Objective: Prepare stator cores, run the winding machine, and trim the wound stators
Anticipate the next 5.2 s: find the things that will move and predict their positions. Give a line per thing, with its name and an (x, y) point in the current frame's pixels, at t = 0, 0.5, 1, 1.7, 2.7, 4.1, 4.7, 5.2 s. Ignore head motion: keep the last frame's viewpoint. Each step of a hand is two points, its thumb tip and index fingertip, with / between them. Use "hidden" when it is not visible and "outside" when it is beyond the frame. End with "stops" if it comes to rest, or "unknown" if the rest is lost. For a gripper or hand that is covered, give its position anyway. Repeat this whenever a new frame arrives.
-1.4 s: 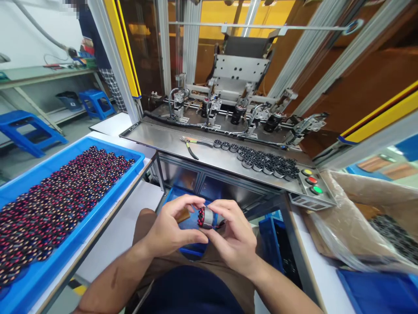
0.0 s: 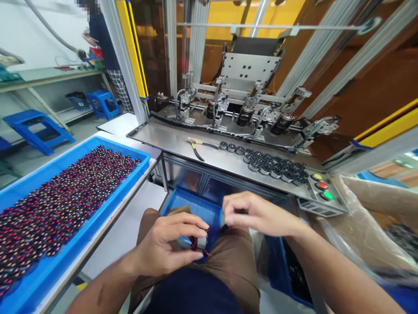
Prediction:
wound stator with red wire: (198, 242) (160, 210) (173, 206) (194, 211) (191, 215) (195, 215) (191, 215) (187, 217)
green and black wire cutters: (197, 145) (192, 143) (203, 215) (211, 234) (208, 232) (220, 238) (207, 235) (206, 235)
left hand: (200, 251)/(208, 235) (166, 219)/(161, 202) (177, 213)/(175, 197) (199, 221)/(196, 203) (191, 217)/(195, 209) (192, 223)/(199, 212) (187, 223)/(188, 211) (186, 225)/(187, 208)
right hand: (221, 216)/(229, 222) (193, 150)/(195, 141) (208, 231)/(206, 201) (212, 249)/(204, 220) (213, 245)/(203, 217) (234, 277)/(222, 233) (221, 274)/(204, 227) (216, 270)/(197, 230)

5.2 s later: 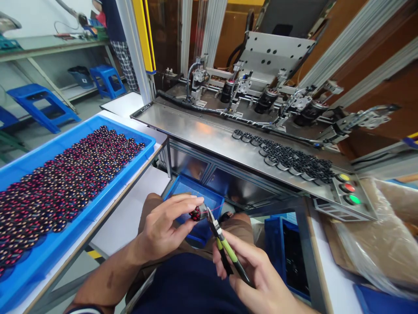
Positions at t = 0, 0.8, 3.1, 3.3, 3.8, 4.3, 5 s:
wound stator with red wire: (197, 213) (181, 206) hidden hidden hidden hidden hidden
green and black wire cutters: (223, 243) (237, 233) (228, 134) (228, 134) (228, 134) (228, 134) hidden
left hand: (193, 220)/(198, 205) (176, 214)/(178, 181) outside outside (416, 258)/(405, 248) outside unknown
right hand: (225, 272)/(206, 227) (238, 250)/(230, 217) outside outside outside unknown

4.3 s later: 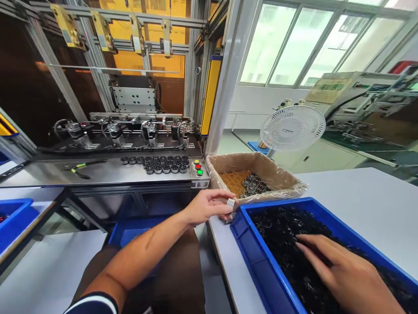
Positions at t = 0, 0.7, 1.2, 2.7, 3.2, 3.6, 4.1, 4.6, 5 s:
silver stator core: (231, 203) (259, 262) (258, 271) (231, 249) (254, 271) (254, 271) (256, 274) (255, 278) (255, 280)
black plastic end cap: hidden (277, 276) (269, 279) (225, 247) (246, 266) (247, 265) (248, 268) (247, 272) hidden
black plastic end cap: hidden hidden hidden hidden (265, 278) (264, 278) (267, 283) (265, 284) (264, 288)
left hand: (237, 206)/(238, 196) (274, 298)/(269, 253) (273, 312)/(268, 259) (245, 273)/(245, 244) (274, 312)/(269, 263) (274, 312)/(267, 262) outside/(268, 263) outside/(265, 267) outside/(267, 268)
right hand: (298, 238)/(293, 237) (289, 275)/(279, 265) (276, 286)/(274, 272) (295, 232)/(291, 224) (275, 288)/(269, 268) (274, 288)/(267, 267) (273, 292)/(268, 270) (269, 295)/(265, 273) (264, 294)/(260, 273)

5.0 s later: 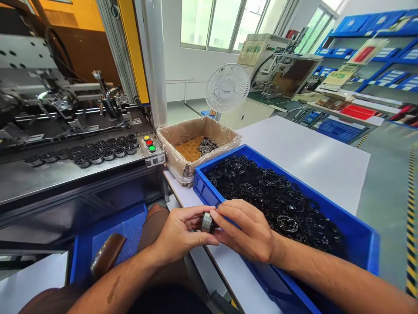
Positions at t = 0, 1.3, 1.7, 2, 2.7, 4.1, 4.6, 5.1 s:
silver stator core: hidden hidden hidden hidden (186, 156) (204, 212) (201, 214) (202, 203)
black plastic end cap: hidden hidden hidden hidden hidden (210, 212) (213, 217) (202, 209)
left hand: (219, 243)/(216, 209) (107, 133)/(109, 122) (201, 147)/(200, 144) (205, 152)/(204, 149) (193, 162)/(193, 149) (213, 229)/(211, 199) (209, 229)/(208, 201) (201, 205)/(204, 194)
right hand: (214, 229)/(209, 216) (240, 183)/(231, 185) (252, 183)/(239, 183) unknown

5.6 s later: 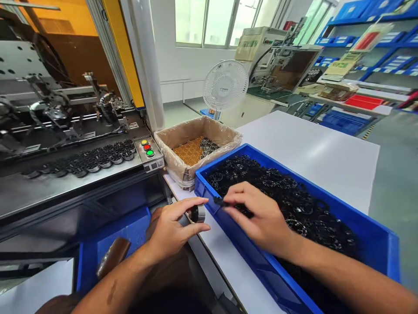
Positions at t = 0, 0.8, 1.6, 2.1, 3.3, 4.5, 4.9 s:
silver stator core: (201, 213) (205, 226) (207, 232) (200, 218) (11, 190) (18, 179) (18, 179)
black plastic end cap: (194, 214) (199, 225) (200, 230) (195, 219) hidden hidden hidden
black plastic end cap: (221, 202) (212, 227) (213, 234) (205, 221) hidden hidden hidden
left hand: (209, 226)/(206, 199) (217, 244)/(211, 211) (219, 256)/(216, 216) (203, 228)/(211, 202) (18, 183)/(17, 182) unknown
right hand: (229, 203)/(226, 203) (216, 232)/(213, 218) (219, 241)/(213, 227) (217, 217)/(212, 200) unknown

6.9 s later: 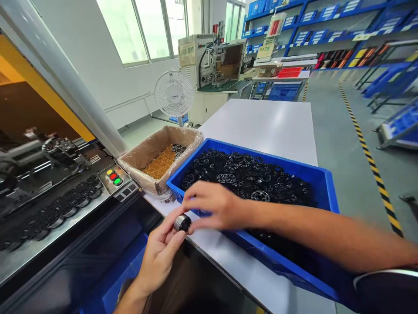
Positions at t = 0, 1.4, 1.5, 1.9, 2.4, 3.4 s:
silver stator core: (180, 223) (174, 233) (172, 232) (173, 234) (173, 235) (156, 234)
black plastic end cap: (186, 225) (169, 235) (167, 234) (168, 236) (168, 237) hidden
black plastic end cap: hidden (176, 233) (174, 231) (176, 234) (176, 235) (160, 236)
left hand: (184, 229)/(183, 208) (188, 249)/(181, 216) (188, 247)/(178, 216) (189, 253)/(179, 219) (189, 253)/(179, 219) (148, 239)/(162, 215)
right hand: (190, 212)/(187, 199) (188, 230)/(169, 224) (187, 234)/(168, 224) (184, 234)/(170, 227) (185, 234)/(172, 230) (193, 218)/(178, 207)

